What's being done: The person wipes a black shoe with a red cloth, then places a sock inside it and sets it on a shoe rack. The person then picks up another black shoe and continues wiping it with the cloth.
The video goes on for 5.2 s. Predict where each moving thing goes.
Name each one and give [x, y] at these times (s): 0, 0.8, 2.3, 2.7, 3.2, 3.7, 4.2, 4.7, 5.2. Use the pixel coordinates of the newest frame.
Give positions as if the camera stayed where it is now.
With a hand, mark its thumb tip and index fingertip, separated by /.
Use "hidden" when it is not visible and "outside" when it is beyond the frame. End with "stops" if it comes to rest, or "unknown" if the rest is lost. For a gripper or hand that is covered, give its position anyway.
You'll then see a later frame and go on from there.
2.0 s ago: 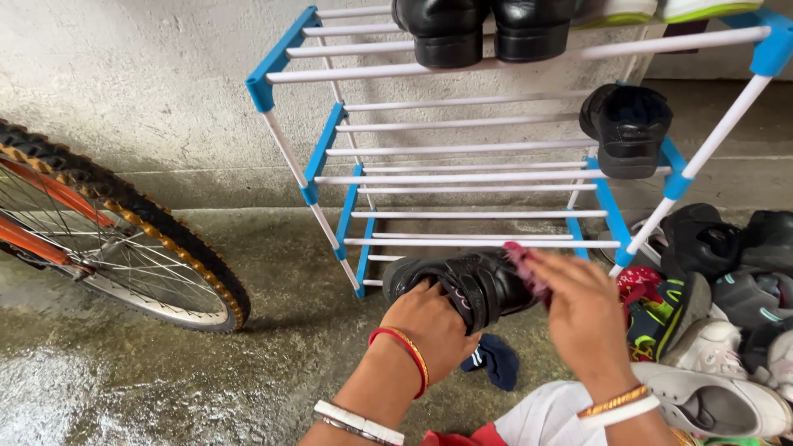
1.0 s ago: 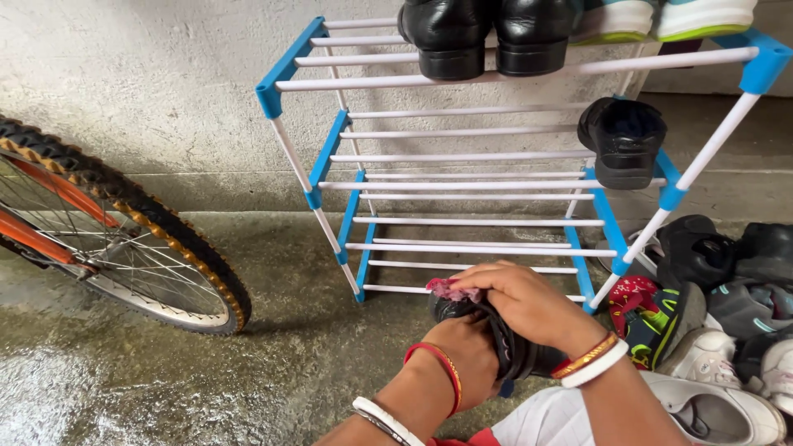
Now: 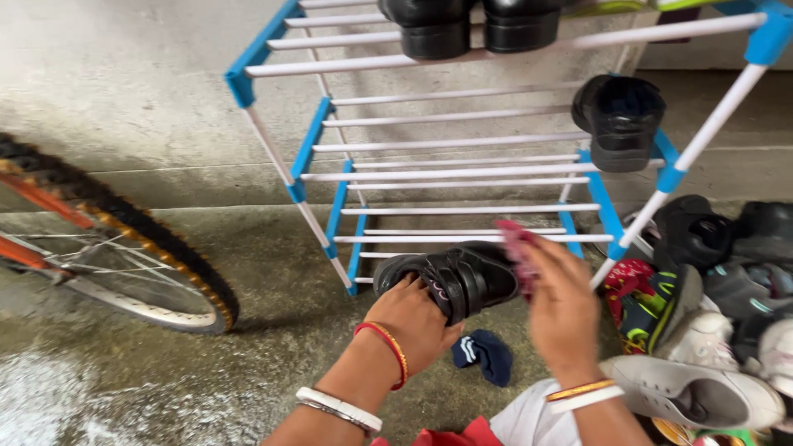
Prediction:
black strap shoe: [454, 280] [435, 290] [400, 286] [379, 277] [380, 266] [411, 305] [425, 327] [431, 341] [412, 304]
red cloth: [518, 254] [458, 273] [425, 292] [398, 333] [411, 326] [437, 292] [423, 286] [413, 279] [454, 296]
left hand: [461, 332]/[438, 322] [451, 312]/[426, 330] [382, 251]/[398, 259] [337, 242]/[372, 244] [373, 252]/[385, 258] [392, 337]/[395, 334] [401, 356]/[399, 346] [409, 368]/[404, 360] [392, 345]/[388, 334]
right hand: [543, 282]/[524, 246] [480, 312]/[463, 283] [440, 331]/[434, 293] [430, 359]/[406, 331] [443, 346]/[421, 327] [464, 321]/[446, 299] [448, 311]/[432, 287] [447, 298]/[424, 273] [476, 314]/[457, 288]

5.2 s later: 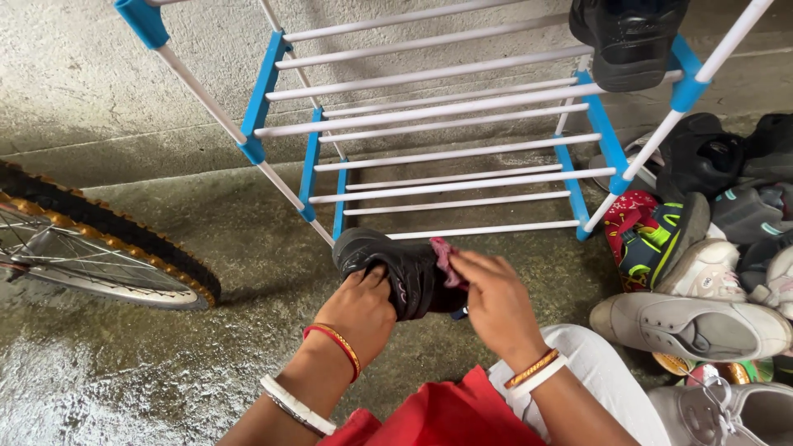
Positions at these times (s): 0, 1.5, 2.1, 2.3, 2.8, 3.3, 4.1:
black strap shoe: [401, 273] [398, 249] [389, 264] [378, 254] [384, 254] [394, 259] [405, 248]
red cloth: [446, 261] [419, 264] [420, 240] [419, 268] [414, 225] [426, 226] [430, 223]
left hand: [383, 318]/[378, 306] [412, 294]/[393, 300] [409, 309]/[392, 306] [393, 292]/[374, 300] [401, 293]/[384, 294] [412, 297]/[394, 298] [424, 260]/[406, 307]
right hand: [471, 280]/[448, 253] [444, 289]/[422, 264] [443, 269]/[426, 245] [450, 294]/[428, 279] [443, 256]/[416, 230] [453, 252]/[431, 222] [436, 276]/[430, 237]

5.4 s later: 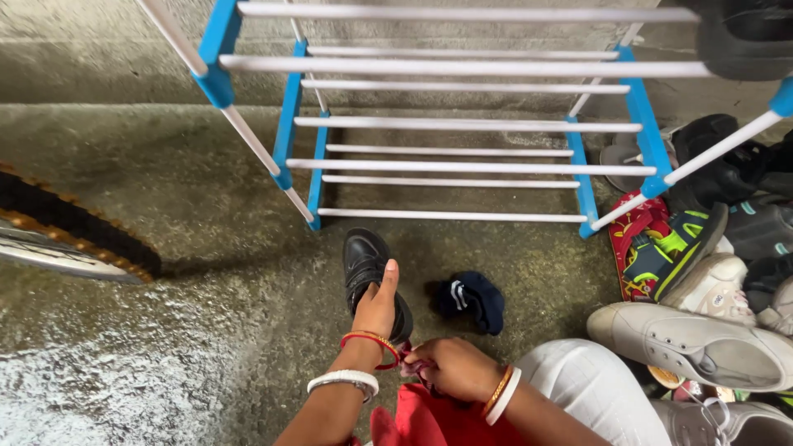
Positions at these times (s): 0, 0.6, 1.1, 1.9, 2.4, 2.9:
black strap shoe: [372, 279] [401, 280] stops
navy sock with white stripes: [471, 300] [471, 300] [458, 291] [465, 282] [411, 301] [408, 297]
left hand: [391, 263]/[385, 287] [435, 281]/[422, 293] [432, 304]/[420, 291] [399, 307]/[395, 281] [394, 304]/[401, 284] [401, 301]/[405, 287]
right hand: [427, 368]/[410, 359] [431, 320]/[429, 283] [458, 286]/[463, 270] [476, 278]/[478, 262] [438, 312]/[424, 301] [416, 327]/[406, 311]

